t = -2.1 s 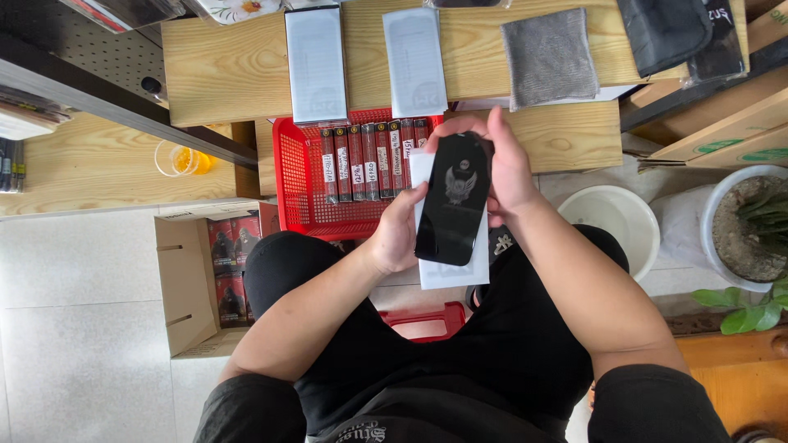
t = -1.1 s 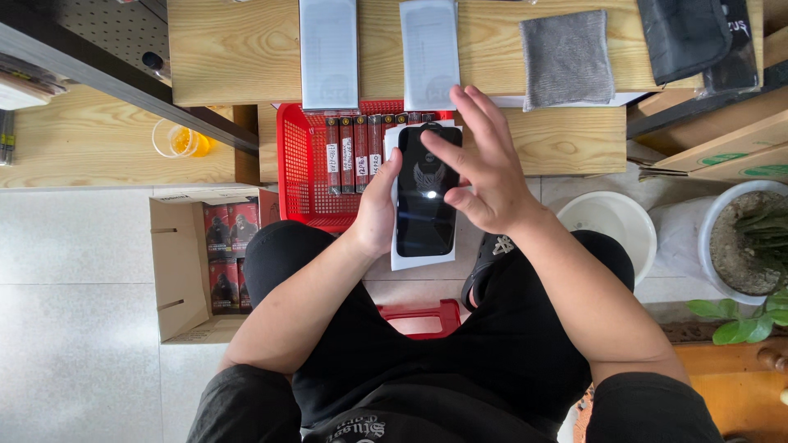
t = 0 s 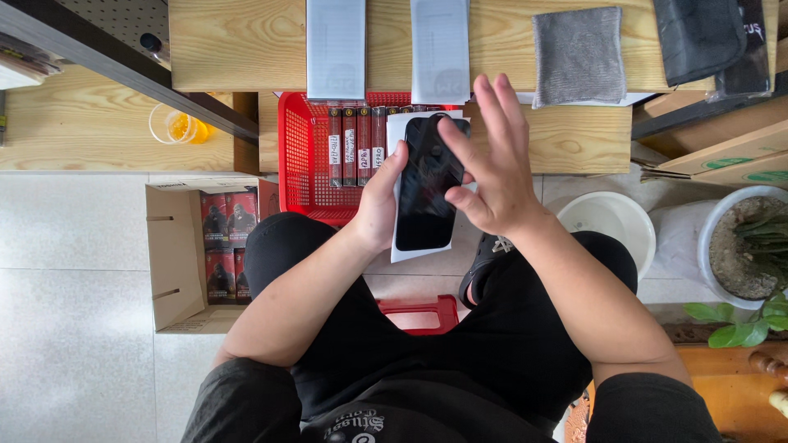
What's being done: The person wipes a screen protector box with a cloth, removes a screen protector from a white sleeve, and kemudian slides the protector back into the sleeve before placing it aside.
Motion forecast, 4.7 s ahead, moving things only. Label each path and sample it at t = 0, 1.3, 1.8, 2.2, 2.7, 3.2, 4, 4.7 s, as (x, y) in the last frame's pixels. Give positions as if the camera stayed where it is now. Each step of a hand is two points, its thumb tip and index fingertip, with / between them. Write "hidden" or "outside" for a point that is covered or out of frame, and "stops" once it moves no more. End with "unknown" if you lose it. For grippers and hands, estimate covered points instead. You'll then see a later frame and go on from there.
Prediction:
black glass screen protector: (428, 185) (432, 192) (409, 162) (419, 174) (443, 200) (431, 178) (381, 138) (359, 130)
white paper sleeve: (400, 203) (407, 255) (397, 240) (406, 247) (429, 149) (417, 249) (390, 215) (372, 202)
left hand: (403, 144)/(460, 156) (414, 143)/(467, 183) (369, 120)/(440, 128) (389, 129)/(453, 125) (429, 156)/(468, 151) (395, 140)/(464, 151) (328, 94)/(404, 92) (303, 98)/(372, 80)
right hand: (455, 197)/(445, 125) (462, 207)/(435, 148) (423, 266)/(389, 207) (422, 237)/(389, 183) (463, 197)/(452, 126) (478, 177)/(474, 103) (434, 229)/(416, 156) (420, 264)/(388, 208)

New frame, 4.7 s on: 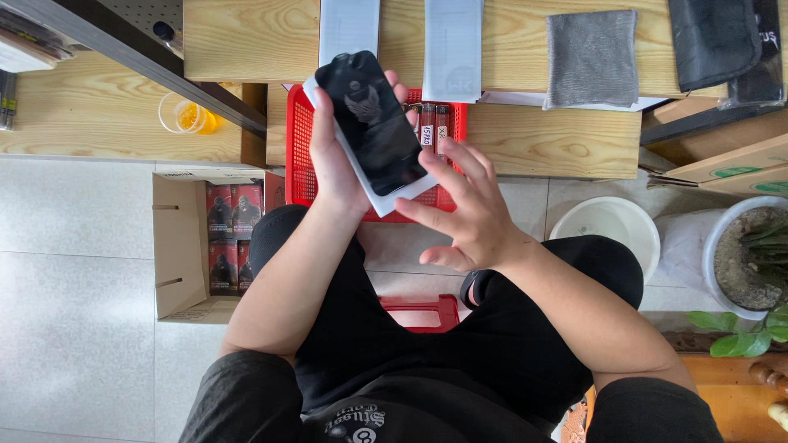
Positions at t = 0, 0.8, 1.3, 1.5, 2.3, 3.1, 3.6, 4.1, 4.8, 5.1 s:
black glass screen protector: (372, 124) (365, 123) (372, 125) (382, 129) (449, 185) (463, 170) (513, 153) (513, 159) stops
white paper sleeve: (382, 197) (381, 197) (376, 190) (375, 185) (423, 187) (438, 148) (406, 148) (424, 160) stops
left hand: (317, 90)/(386, 75) (305, 88)/(342, 61) (316, 89)/(343, 66) (333, 92)/(354, 65) (436, 146)/(445, 98) (458, 161)/(451, 102) (401, 116)/(410, 119) (418, 128)/(423, 116) (423, 128)/(426, 125) (425, 132)/(428, 132)
right hand: (428, 261)/(397, 203) (451, 236)/(427, 169) (449, 240)/(424, 178) (442, 253)/(414, 192) (470, 230)/(433, 167) (484, 146)/(479, 101) (567, 112)/(503, 88) (563, 132)/(508, 93) (565, 117)/(501, 92) (561, 110)/(494, 97)

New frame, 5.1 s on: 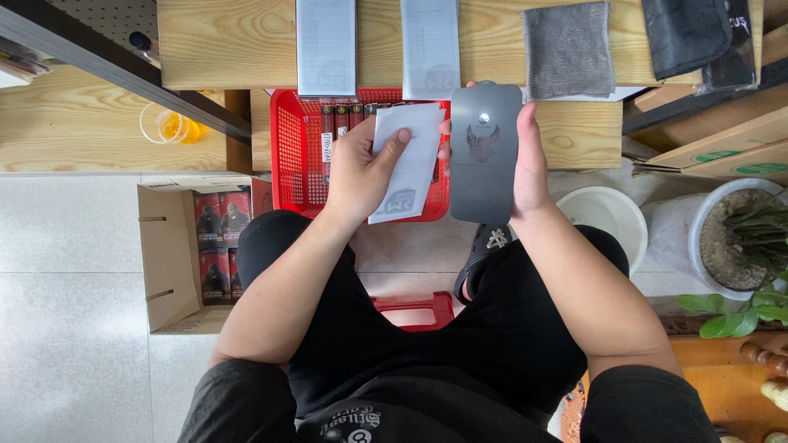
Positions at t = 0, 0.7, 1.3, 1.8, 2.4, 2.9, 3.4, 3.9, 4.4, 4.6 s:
black glass screen protector: (484, 154) (487, 152) (491, 145) (519, 117) (504, 120) (497, 121) (485, 130) (474, 140) (454, 136) (461, 147)
white paper sleeve: (406, 162) (426, 159) (424, 182) (415, 188) (424, 163) (421, 162) (425, 167) (429, 169) (424, 200) (428, 217)
left hand: (403, 131)/(406, 131) (427, 156)/(415, 160) (422, 155)/(430, 142) (421, 149)/(427, 143) (427, 155)/(433, 152) (430, 159)/(433, 152) (440, 163)/(441, 158) (438, 164)/(446, 157) (432, 151)/(413, 179) (437, 154)/(437, 179)
right hand: (533, 104)/(469, 93) (523, 131)/(485, 85) (535, 111)/(490, 77) (593, 87)/(562, 57) (565, 88)/(543, 82) (546, 89)/(539, 89) (508, 102)/(528, 92) (496, 107)/(532, 87) (483, 118)/(487, 79) (493, 113)/(490, 77)

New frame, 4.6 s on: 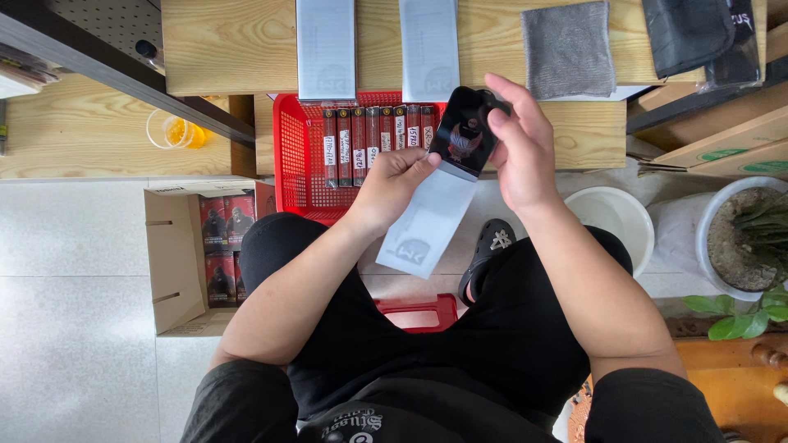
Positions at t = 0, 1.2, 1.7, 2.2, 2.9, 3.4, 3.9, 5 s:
black glass screen protector: (461, 148) (470, 152) (468, 160) (407, 107) (452, 146) hidden hidden hidden
white paper sleeve: (428, 218) (445, 226) (442, 234) (412, 189) (430, 217) (420, 209) (426, 197) (412, 148)
left hand: (437, 155)/(437, 180) (462, 178)/(467, 181) (474, 198)/(474, 195) (420, 139)/(421, 145) (457, 175)/(448, 189) (442, 160)/(438, 170) (451, 174)/(444, 152) (394, 121)/(397, 129)
right hand: (492, 113)/(488, 78) (511, 100)/(459, 102) (513, 103)/(451, 100) (432, 158)/(437, 164) (484, 128)/(472, 104) (437, 173)/(430, 150) (449, 156)/(443, 146) (396, 196)/(393, 205)

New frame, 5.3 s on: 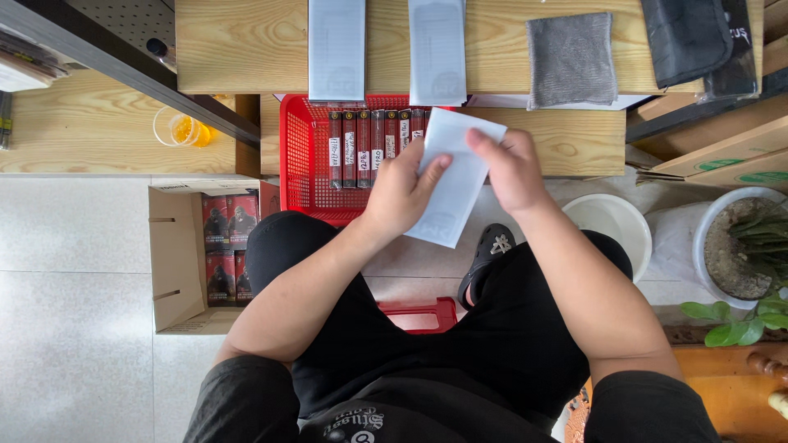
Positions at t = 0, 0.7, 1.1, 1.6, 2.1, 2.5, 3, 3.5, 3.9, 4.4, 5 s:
white paper sleeve: (453, 176) (398, 146) (417, 108) (336, 40) stops
white paper sleeve: (437, 52) (437, 52) (437, 52) (442, 45) (442, 49) (457, 57) (411, 91) (415, 135) (436, 145) (422, 150) hidden
left hand: (446, 155)/(436, 163) (362, 92)/(380, 112) (403, 126)/(374, 77) (329, 58)/(320, 35) (358, 62)/(318, 38) (362, 61)/(316, 28) (382, 87)/(381, 63) (367, 97)/(464, 127) (395, 120)/(472, 143) (384, 133)/(460, 134) (405, 131)/(472, 150)
right hand: (458, 133)/(462, 160) (401, 190)/(404, 209) (423, 152)/(423, 170) (455, 90)/(471, 108) (463, 88)/(468, 105) (478, 91)/(481, 100) (435, 157)/(437, 132) (420, 240)/(414, 238) (411, 219)/(416, 219) (397, 214)/(404, 226) (414, 202)/(412, 196)

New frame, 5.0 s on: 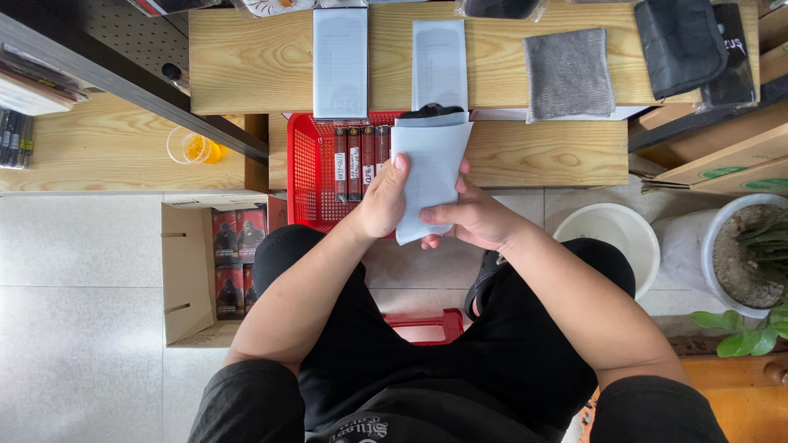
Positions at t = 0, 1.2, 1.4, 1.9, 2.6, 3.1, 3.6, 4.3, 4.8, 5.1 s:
white paper sleeve: (430, 178) (473, 236) (471, 234) (486, 209) (488, 212) (490, 227) (488, 230) (480, 255) (445, 281) (420, 265)
black glass screen protector: (432, 111) (485, 153) (484, 152) (508, 129) (514, 129) (535, 142) (527, 148) (477, 184) (457, 218) (445, 214)
left hand: (405, 148)/(470, 165) (479, 228)/(500, 210) (479, 224)/(499, 209) (462, 255)/(468, 238) (464, 251)/(476, 225) (461, 267)/(476, 244) (468, 265)/(488, 235) (437, 170)/(479, 176) (424, 163)/(489, 181) (409, 155)/(476, 174)
right hand: (415, 215)/(413, 209) (523, 150)/(461, 132) (521, 149)/(465, 132) (543, 134)/(494, 113) (544, 129)/(505, 113) (572, 112)/(528, 101) (567, 102)/(522, 102) (536, 102)/(479, 112) (499, 138)/(454, 135) (486, 153)/(457, 116)

